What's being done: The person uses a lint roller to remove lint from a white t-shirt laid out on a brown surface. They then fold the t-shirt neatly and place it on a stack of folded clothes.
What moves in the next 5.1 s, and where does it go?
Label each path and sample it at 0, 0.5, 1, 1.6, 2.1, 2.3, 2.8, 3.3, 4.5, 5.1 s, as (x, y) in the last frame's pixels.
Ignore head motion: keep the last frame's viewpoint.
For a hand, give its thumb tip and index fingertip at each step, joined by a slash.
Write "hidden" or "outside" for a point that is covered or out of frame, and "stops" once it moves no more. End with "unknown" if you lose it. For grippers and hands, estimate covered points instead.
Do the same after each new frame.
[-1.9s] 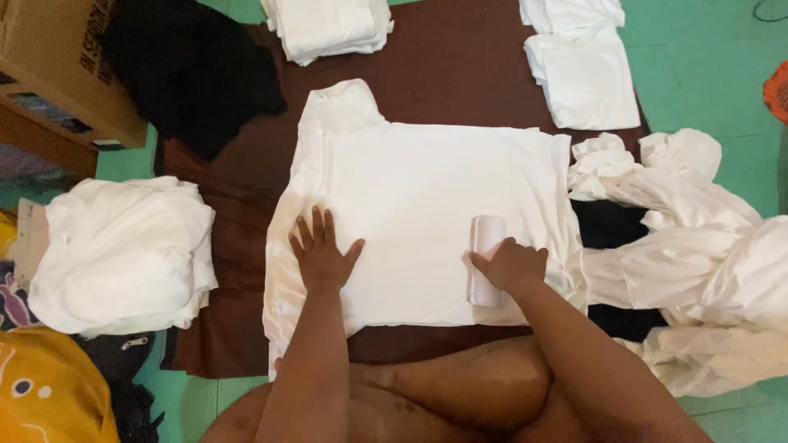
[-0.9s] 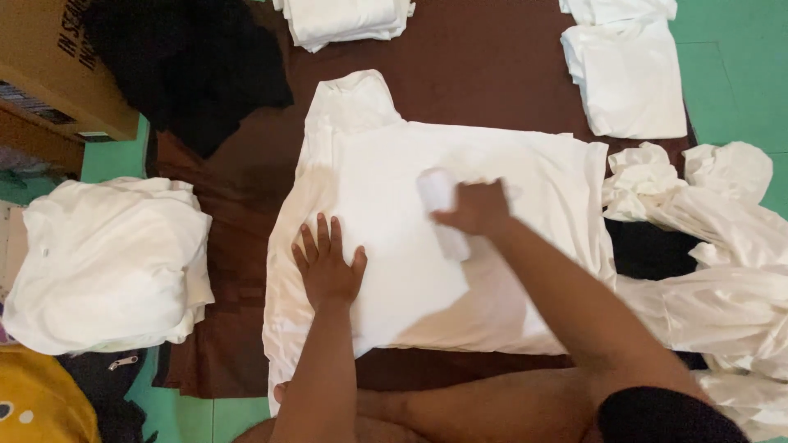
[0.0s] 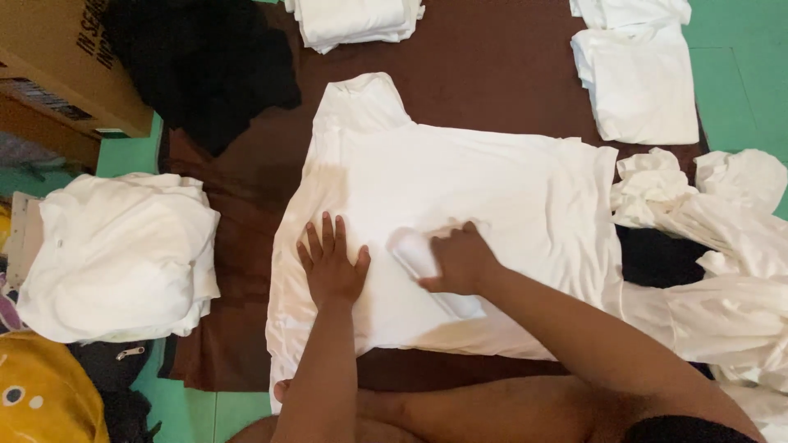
white lint roller: (421, 261) (563, 211) (572, 283) (441, 315) (381, 230) (365, 147) (359, 96) (362, 110) (458, 299) (447, 311)
left hand: (364, 249)/(339, 221) (365, 249)/(339, 222) (362, 344)/(335, 277) (399, 367)/(384, 322) (356, 252)/(348, 227) (347, 170)/(340, 146) (341, 141)/(330, 115) (345, 140)/(333, 115) (310, 323)/(279, 281) (396, 332)/(381, 288)
right hand: (423, 281)/(444, 245) (547, 222)/(595, 205) (544, 290)/(588, 267) (442, 351)/(466, 299) (374, 251)/(400, 212) (346, 157)/(379, 125) (345, 105)/(377, 83) (353, 115)/(385, 94) (450, 300)/(481, 282) (435, 308)/(466, 291)

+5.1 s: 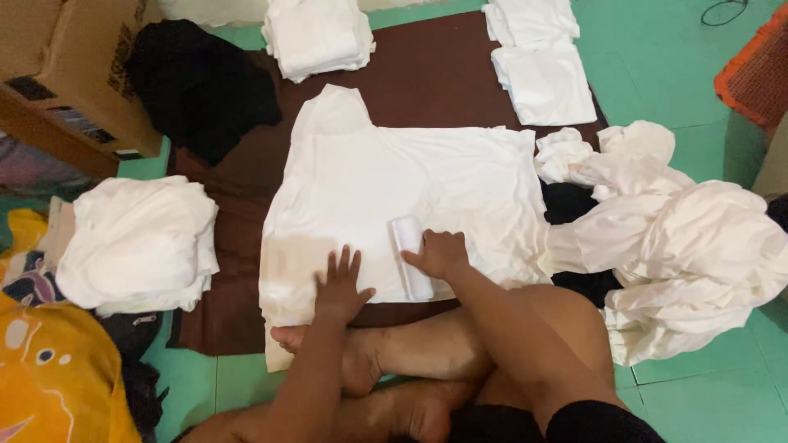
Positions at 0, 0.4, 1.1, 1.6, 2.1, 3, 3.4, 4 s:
white lint roller: (410, 258) (487, 233) (546, 187) (454, 230) (406, 232) (491, 241) (416, 241) (418, 232)
left hand: (372, 285)/(356, 251) (371, 295)/(351, 253) (368, 300)/(347, 266) (422, 288)/(389, 253) (430, 262)/(400, 237) (372, 299)/(365, 277) (384, 288)/(368, 269) (384, 296)/(376, 271)
right hand: (398, 251)/(427, 244) (467, 229)/(498, 222) (544, 201)/(545, 207) (436, 220)/(474, 215) (403, 250)/(420, 249) (499, 233)/(510, 233) (429, 234)/(439, 233) (435, 226)/(442, 226)

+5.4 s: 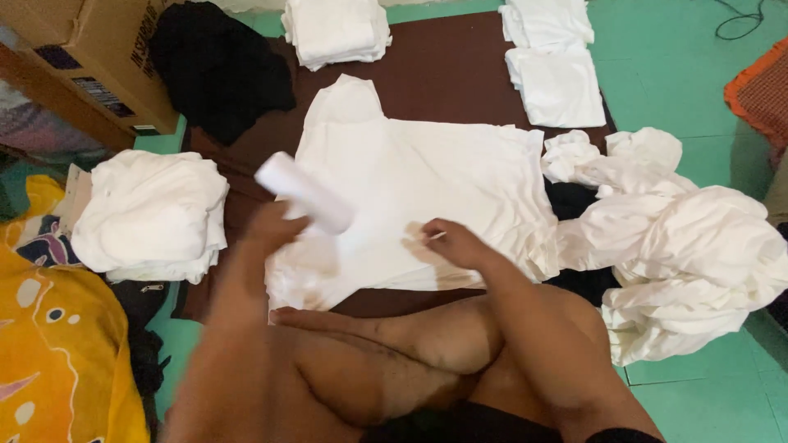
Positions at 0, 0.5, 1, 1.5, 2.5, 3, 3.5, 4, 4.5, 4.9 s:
white lint roller: (305, 193) (188, 334) (180, 303) (287, 259) (201, 343) (181, 333) stops
left hand: (312, 223)/(288, 209) (205, 349)/(198, 372) (201, 321)/(194, 348) (278, 266)/(275, 279) (204, 365)/(183, 376) (306, 268)/(281, 264) (306, 278)/(288, 272) (305, 292)/(290, 289) (285, 252)/(283, 262) (299, 267)/(297, 274)
right hand: (429, 244)/(424, 229) (488, 236)/(489, 237) (475, 238)/(478, 242) (466, 252)/(471, 252) (459, 260)/(455, 254) (466, 270)/(464, 264) (523, 266)/(513, 247) (519, 255)/(517, 240) (526, 269)/(527, 266) (515, 248)/(516, 246)

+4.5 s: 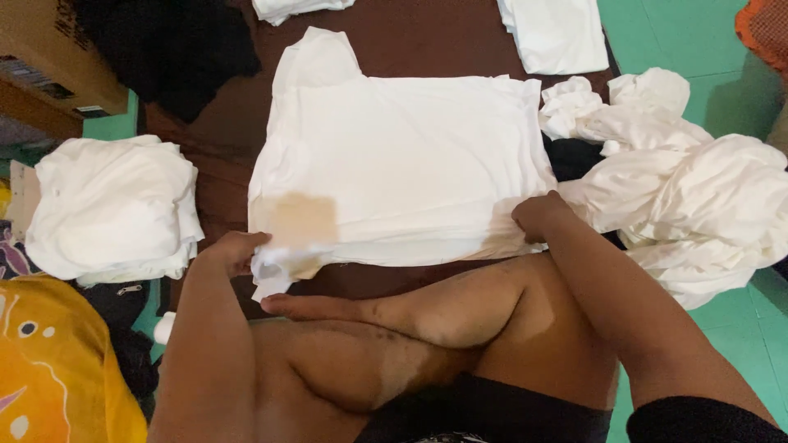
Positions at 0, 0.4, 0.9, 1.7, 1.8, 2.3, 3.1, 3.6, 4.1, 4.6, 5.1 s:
white t-shirt with black tag: (396, 170) (398, 169) (400, 167) (404, 146) (404, 143) stops
left hand: (272, 236)/(271, 245) (289, 251)/(288, 257) (286, 244)/(272, 255) (274, 143)/(271, 152) (276, 136)/(273, 143) (313, 154)/(317, 128) (313, 120)/(310, 110) (318, 127)/(322, 120) (320, 191)/(324, 187) (347, 114)/(351, 101) (354, 76)/(358, 80)
right hand: (529, 234)/(530, 230) (518, 213)/(519, 211) (522, 230)/(519, 214) (539, 148)/(539, 145) (537, 150)/(537, 148) (532, 146)/(534, 146) (531, 155)/(542, 154) (531, 153)/(538, 148) (528, 157)/(536, 151) (466, 128)/(466, 125) (447, 119)/(447, 115)

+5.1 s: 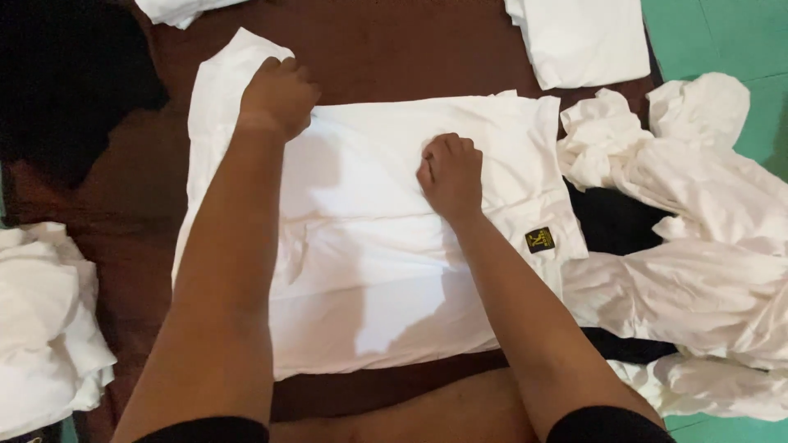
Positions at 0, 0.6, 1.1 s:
left hand: (296, 105)/(304, 108) (280, 116)/(300, 112) (265, 124)/(275, 120)

